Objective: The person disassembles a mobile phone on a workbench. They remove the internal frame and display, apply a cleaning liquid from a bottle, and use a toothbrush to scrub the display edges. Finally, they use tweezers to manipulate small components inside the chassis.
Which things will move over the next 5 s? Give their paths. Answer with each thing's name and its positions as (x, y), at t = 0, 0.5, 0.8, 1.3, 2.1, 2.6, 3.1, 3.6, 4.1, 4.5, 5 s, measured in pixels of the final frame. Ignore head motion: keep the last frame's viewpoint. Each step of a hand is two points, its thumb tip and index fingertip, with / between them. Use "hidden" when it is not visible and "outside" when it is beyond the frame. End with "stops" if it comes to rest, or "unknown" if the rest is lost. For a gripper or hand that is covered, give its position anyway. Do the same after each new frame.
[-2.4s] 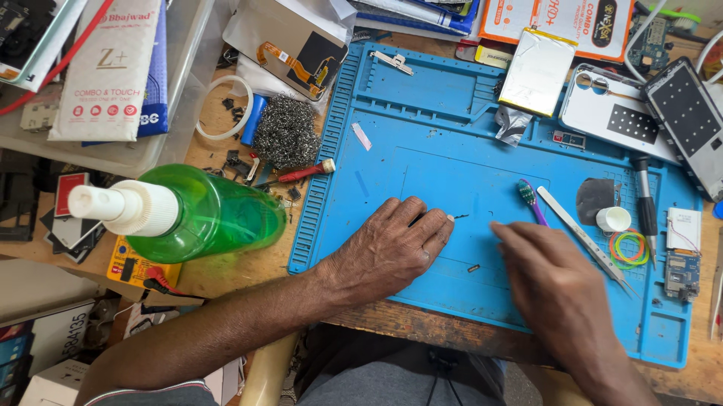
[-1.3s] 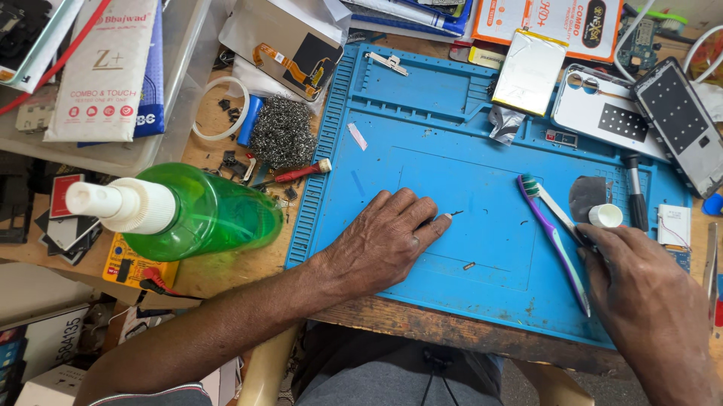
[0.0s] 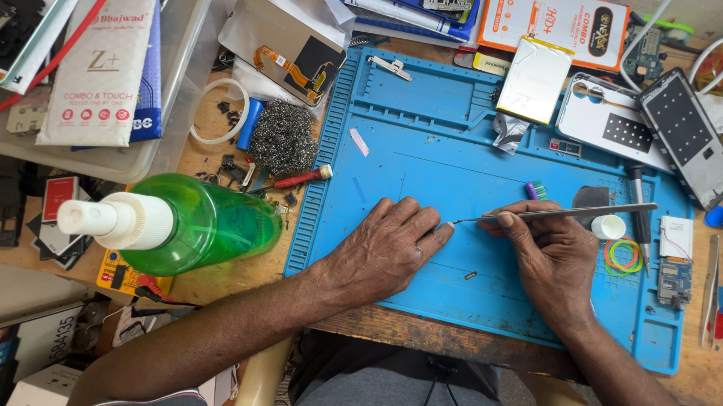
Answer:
metal tweezers: (561, 213) (561, 213) (559, 214) (576, 215) (565, 235) stops
right hand: (504, 216)/(500, 221) (504, 217)/(500, 221) (502, 218)/(499, 219) (513, 217)/(516, 206) (501, 231)/(501, 218) stops

